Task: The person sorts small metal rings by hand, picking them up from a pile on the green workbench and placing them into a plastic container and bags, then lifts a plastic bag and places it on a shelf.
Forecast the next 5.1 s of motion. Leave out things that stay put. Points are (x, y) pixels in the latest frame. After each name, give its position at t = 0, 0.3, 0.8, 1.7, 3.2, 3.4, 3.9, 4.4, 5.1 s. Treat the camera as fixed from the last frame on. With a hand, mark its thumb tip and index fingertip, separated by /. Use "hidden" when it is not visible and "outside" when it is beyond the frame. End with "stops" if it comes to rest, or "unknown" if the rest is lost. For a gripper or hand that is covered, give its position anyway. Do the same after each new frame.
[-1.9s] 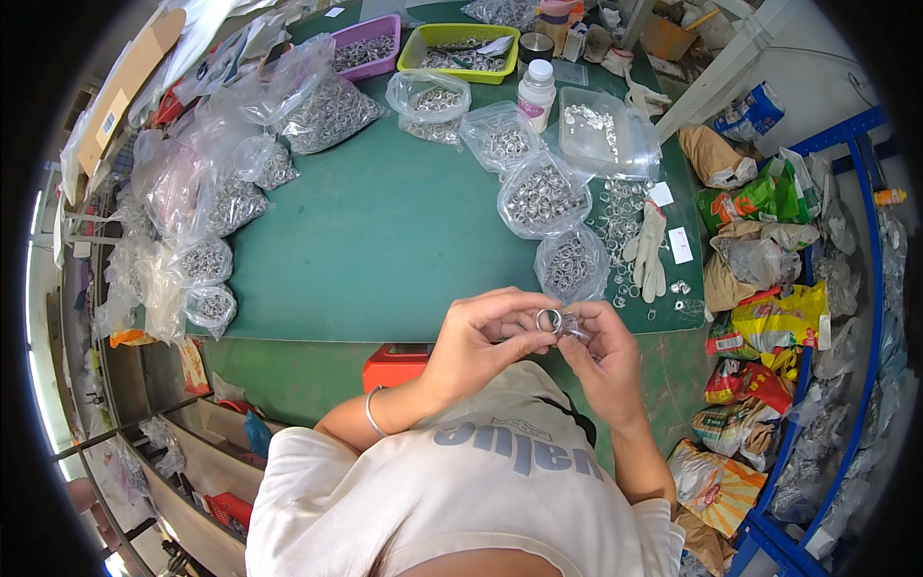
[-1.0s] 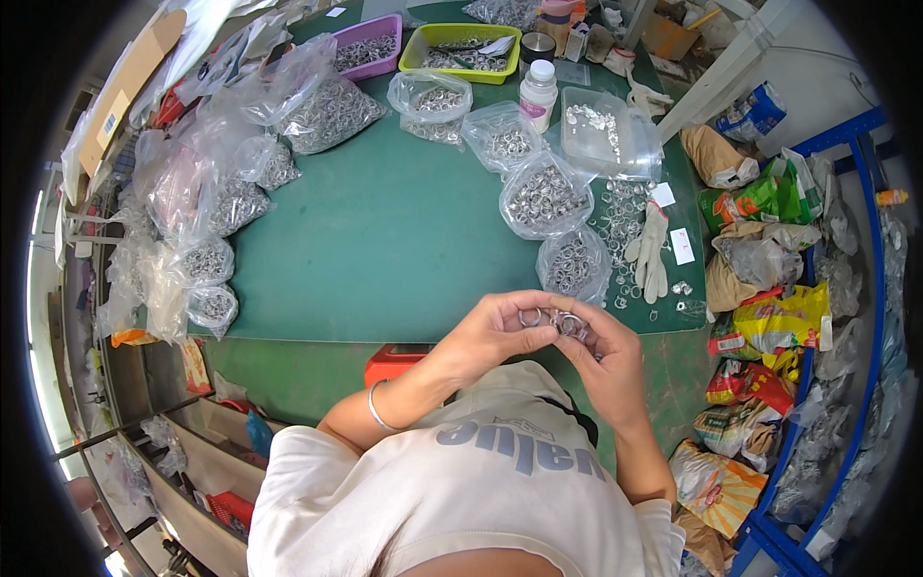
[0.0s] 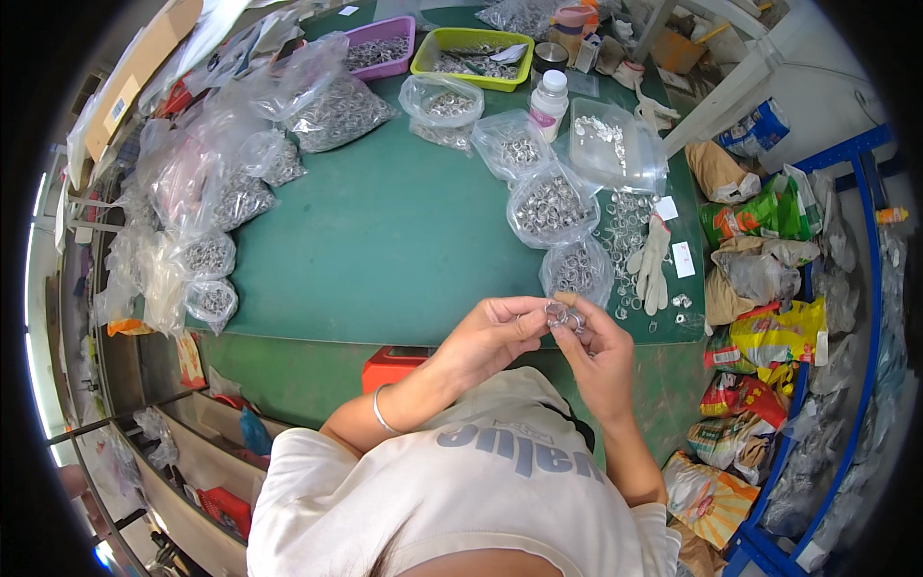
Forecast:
handful of metal rings: (564, 316) (545, 297) (548, 286) (553, 269) (550, 274) (552, 272) (548, 298) (530, 292) (510, 286)
left hand: (541, 311)/(561, 309) (530, 313)/(541, 283) (421, 160)/(425, 151) (539, 284)/(553, 257) (335, 95)/(335, 98) (369, 114)/(374, 105) (533, 301)/(540, 286) (539, 235)/(538, 220) (496, 281)/(509, 266)
right hand: (558, 325)/(558, 295) (550, 309)/(552, 279) (534, 278)/(524, 269) (567, 260)/(553, 242) (552, 295)/(542, 274) (550, 284)/(543, 249) (549, 316)/(557, 274) (581, 327)/(580, 310) (571, 321)/(570, 308)

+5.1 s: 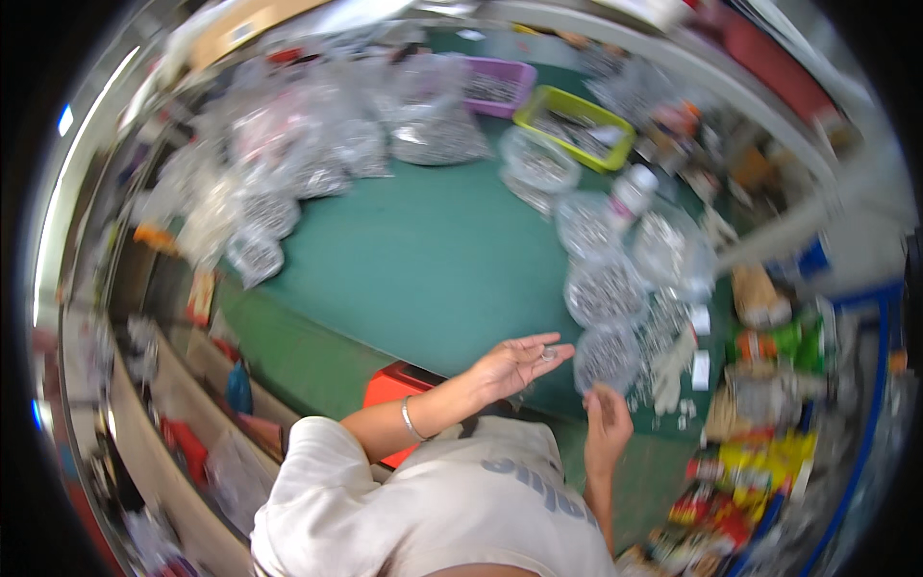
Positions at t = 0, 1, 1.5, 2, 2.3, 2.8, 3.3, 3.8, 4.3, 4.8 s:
grey work glove with red cuff: (671, 366) (671, 366) (674, 359) (694, 328) (685, 337) stops
single metal ring: hidden hidden hidden hidden hidden hidden hidden (631, 373) (578, 333) (459, 267)
left hand: (541, 344)/(553, 334) (281, 227)/(279, 224) (544, 363)/(545, 340) (553, 365)/(549, 348) (549, 365)/(549, 355) (568, 346)/(567, 337) (571, 349)/(569, 340) (576, 364)/(578, 348) (563, 334)/(565, 316) (459, 260)/(461, 263)
right hand: (593, 398)/(595, 386) (525, 373)/(524, 367) (651, 380)/(677, 380) (697, 345)/(701, 340) (635, 391)/(637, 388) (597, 391)/(602, 385) (638, 418)/(645, 414) (628, 376)/(636, 365) (580, 340)/(584, 325) (537, 365)/(534, 353)

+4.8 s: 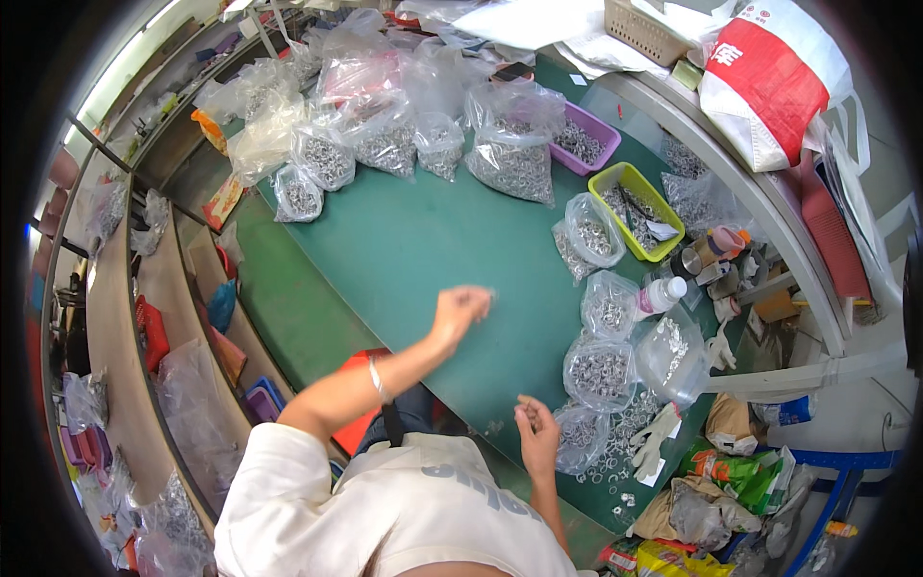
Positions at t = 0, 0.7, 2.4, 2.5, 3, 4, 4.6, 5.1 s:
left hand: (492, 290)/(492, 292) (533, 246)/(539, 232) (524, 410)/(528, 407) (525, 410)/(527, 408) (535, 393)/(533, 405) (543, 407)/(542, 415) (532, 336)/(530, 333) (536, 287)/(534, 271)
right hand: (520, 412)/(522, 400) (558, 482)/(566, 480) (579, 484)/(590, 488) (580, 479)/(591, 482) (575, 466)/(583, 468) (594, 472)/(599, 473) (650, 425)/(653, 421) (707, 281)/(707, 279)

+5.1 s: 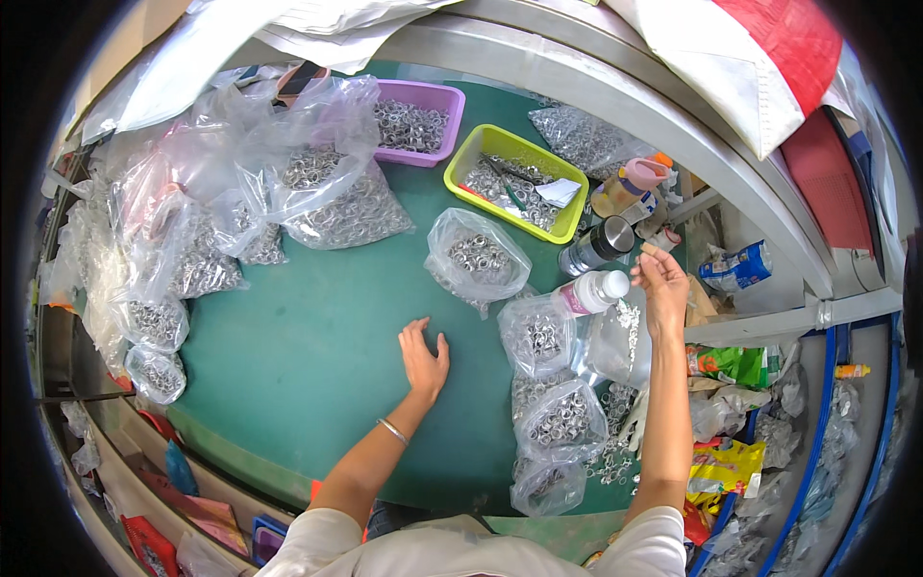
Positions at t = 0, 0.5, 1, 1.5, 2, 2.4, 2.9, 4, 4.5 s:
small clear plastic bag of metal rings: (548, 485) (548, 485) (548, 485) (548, 485) (547, 490) (548, 487) (540, 487) (282, 457) (197, 450)
left hand: (437, 336)/(426, 320) (437, 340)/(423, 322) (426, 338)/(413, 320) (418, 336)/(405, 320) (506, 481)/(504, 476) (498, 470)/(497, 464) (502, 478)/(495, 469) (260, 451)/(257, 452) (185, 463)/(182, 465)
right hand: (645, 255)/(642, 249) (656, 232)/(653, 228) (625, 264)/(623, 262) (639, 435)/(636, 429) (570, 492)/(571, 491) (580, 492)/(584, 490) (572, 486)/(575, 477) (358, 428)/(374, 440) (229, 399)/(235, 398)

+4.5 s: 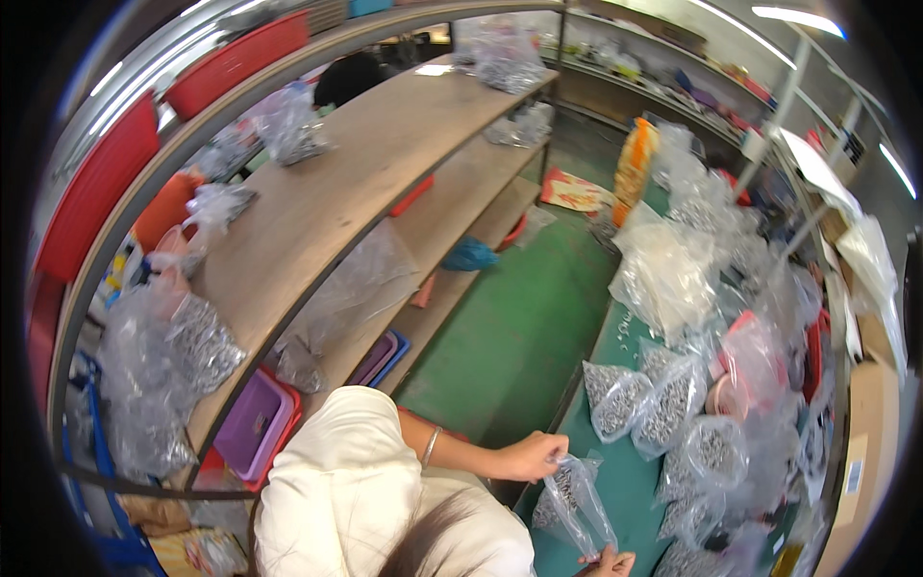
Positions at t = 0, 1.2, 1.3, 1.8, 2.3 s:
left hand: (555, 465)/(554, 459) (273, 154)/(268, 154) (270, 163)/(265, 163) (289, 131)/(280, 128) (551, 318)/(572, 296)
right hand: (603, 550)/(605, 565) (377, 85)/(377, 85) (370, 98)/(371, 97) (392, 145)/(391, 144) (571, 441)/(584, 481)

